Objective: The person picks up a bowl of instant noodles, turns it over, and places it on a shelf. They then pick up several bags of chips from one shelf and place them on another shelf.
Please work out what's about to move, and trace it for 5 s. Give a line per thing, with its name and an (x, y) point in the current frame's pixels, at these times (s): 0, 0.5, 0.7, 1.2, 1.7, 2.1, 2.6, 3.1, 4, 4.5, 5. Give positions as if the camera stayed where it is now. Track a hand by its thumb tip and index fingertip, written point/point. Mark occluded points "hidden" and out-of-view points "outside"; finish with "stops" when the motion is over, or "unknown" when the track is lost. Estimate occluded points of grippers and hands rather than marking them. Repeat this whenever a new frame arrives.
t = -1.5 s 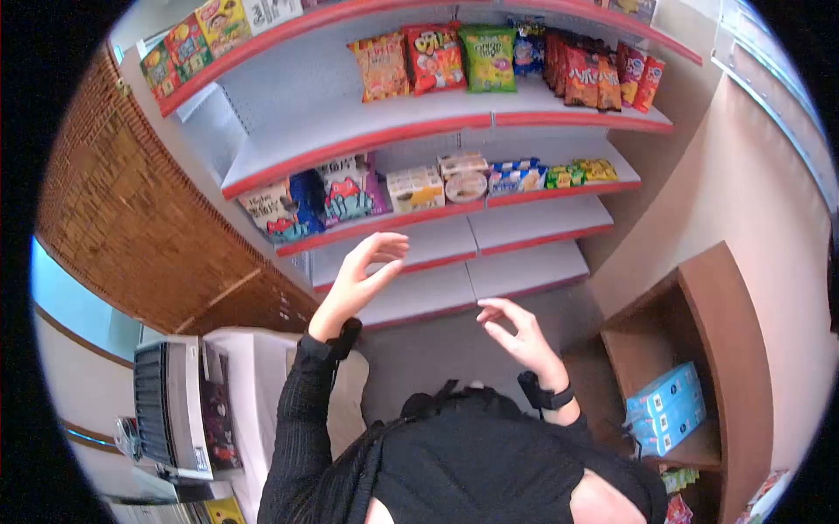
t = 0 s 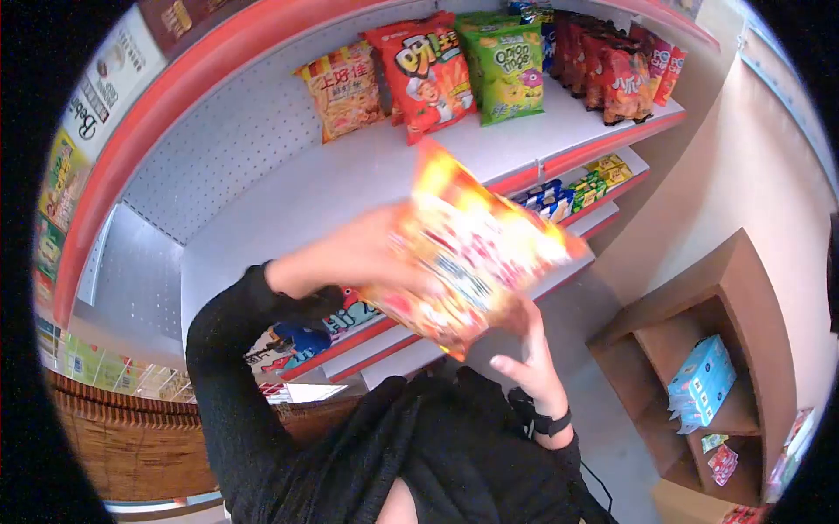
yellow-orange Oishi prawn cracker bag: (465, 252) (579, 346) (594, 360) (619, 383) (630, 389) (611, 428) outside outside hidden hidden hidden
yellow-orange Oishi prawn cracker bag: (343, 92) (347, 90) (344, 88) (337, 83) (393, 122) (631, 305) (676, 494) outside hidden hidden hidden
left hand: (435, 292)/(453, 237) (325, 100)/(325, 78) (340, 121)/(341, 103) (348, 110)/(364, 104) (395, 136)/(406, 134) (603, 315)/(619, 313) (657, 490)/(667, 492) outside unknown
right hand: (490, 356)/(513, 293) (539, 379)/(556, 350) (565, 385)/(585, 364) (566, 403)/(582, 379) (565, 387)/(588, 368) (567, 414)/(590, 423) outside outside unknown

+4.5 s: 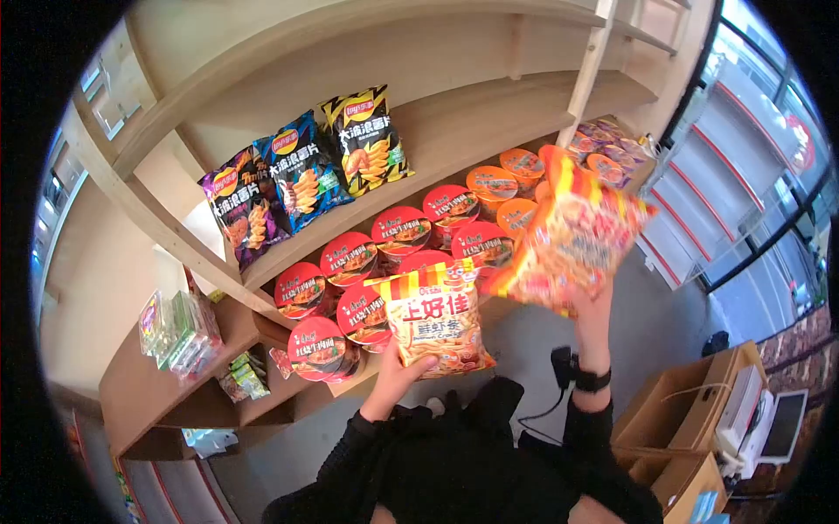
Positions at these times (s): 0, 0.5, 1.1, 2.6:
yellow-orange Oishi prawn cracker bag: (573, 237) (451, 106) (421, 111) hidden
yellow-orange Oishi prawn cracker bag: (434, 318) (459, 270) (471, 265) (428, 114)
left hand: (433, 358)/(416, 325) (480, 304)/(448, 285) (497, 288)/(465, 282) (475, 260)/(438, 244)
right hand: (565, 283)/(583, 251) (459, 114)/(464, 103) (440, 123)/(440, 101) (441, 128)/(440, 109)

